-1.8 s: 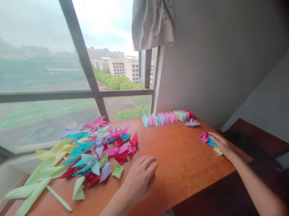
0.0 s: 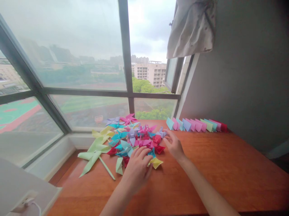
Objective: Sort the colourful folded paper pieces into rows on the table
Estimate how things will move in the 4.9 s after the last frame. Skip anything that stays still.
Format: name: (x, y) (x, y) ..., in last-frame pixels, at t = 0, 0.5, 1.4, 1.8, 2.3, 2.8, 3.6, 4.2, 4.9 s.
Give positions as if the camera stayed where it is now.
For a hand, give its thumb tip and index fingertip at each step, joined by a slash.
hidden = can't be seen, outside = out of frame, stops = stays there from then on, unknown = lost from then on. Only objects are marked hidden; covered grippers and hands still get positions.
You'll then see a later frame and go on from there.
lilac paper crane: (161, 133) (144, 138) (141, 124) (145, 122) (143, 128) stops
bunch of light blue and pink paper planes: (175, 124) (175, 124) (175, 124) (175, 124) (174, 123) (174, 124) (120, 130) stops
light blue paper pinwheel: (126, 149) (126, 149) (118, 158) (121, 155) (116, 155) stops
left hand: (150, 163)/(154, 159) (126, 149)/(127, 148) (115, 151)/(117, 150) (131, 139)/(132, 133) (140, 140)/(141, 135) (153, 167)/(160, 163) (149, 171)/(157, 168) (150, 170)/(157, 168) (149, 169)/(157, 166)
right hand: (164, 140)/(162, 131) (141, 140)/(138, 136) (144, 123)/(141, 123) (149, 120)/(147, 119) (173, 121)/(175, 119) (178, 126)/(176, 127) (127, 124)/(126, 121) (190, 127)/(193, 124) (193, 126)/(193, 127)

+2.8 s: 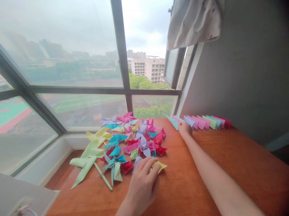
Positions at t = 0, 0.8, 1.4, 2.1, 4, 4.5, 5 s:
bunch of light blue and pink paper planes: (175, 122) (117, 131) (114, 133) stops
bunch of lilac and pink paper planes: (195, 122) (195, 122) (193, 122) (193, 122) (127, 154) stops
bunch of pink, green and blue paper planes: (211, 122) (211, 122) (211, 122) (211, 122) hidden (207, 120) (199, 123)
left hand: (155, 174)/(163, 169) (151, 179)/(159, 176) (152, 177)/(160, 175) (151, 176)/(160, 173) unknown
right hand: (179, 124)/(178, 125) (124, 126)/(123, 122) (193, 125)/(195, 122) (195, 124)/(195, 124) unknown

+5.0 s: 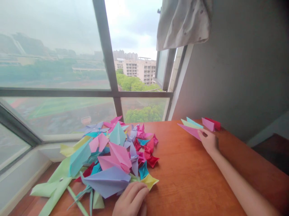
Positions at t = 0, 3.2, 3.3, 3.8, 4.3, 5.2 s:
bunch of lilac and pink paper planes: (112, 170) (112, 170) (112, 170) (112, 170) (110, 167) (113, 180)
bunch of pink, green and blue paper planes: (192, 127) (134, 143) stops
pair of pink and red paper planes: (211, 124) (166, 122) (147, 121) (106, 138) stops
left hand: (141, 199)/(152, 194) (140, 199)/(150, 194) (140, 202)/(151, 197) (139, 205)/(152, 198) (129, 178)/(134, 165) (114, 169)/(117, 162)
right hand: (199, 131)/(198, 131) (175, 123)/(173, 119) (158, 121)/(153, 118) (141, 139)/(136, 135) (152, 172)/(149, 156) (135, 155)/(132, 145)

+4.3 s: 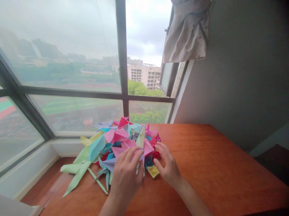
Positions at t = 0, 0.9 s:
bunch of lilac and pink paper planes: (121, 155) (122, 167)
left hand: (139, 160)/(143, 152) (128, 154)/(128, 150)
right hand: (156, 160)/(154, 147) (142, 147)/(140, 139)

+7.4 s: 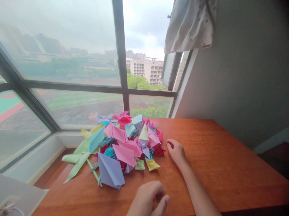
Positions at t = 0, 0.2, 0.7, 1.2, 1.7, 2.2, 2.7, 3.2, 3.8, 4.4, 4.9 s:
left hand: (166, 203)/(166, 208) (157, 185)/(158, 191) (157, 183)/(157, 190) (158, 184)/(154, 193) (157, 184)/(159, 188) (157, 183)/(158, 188) stops

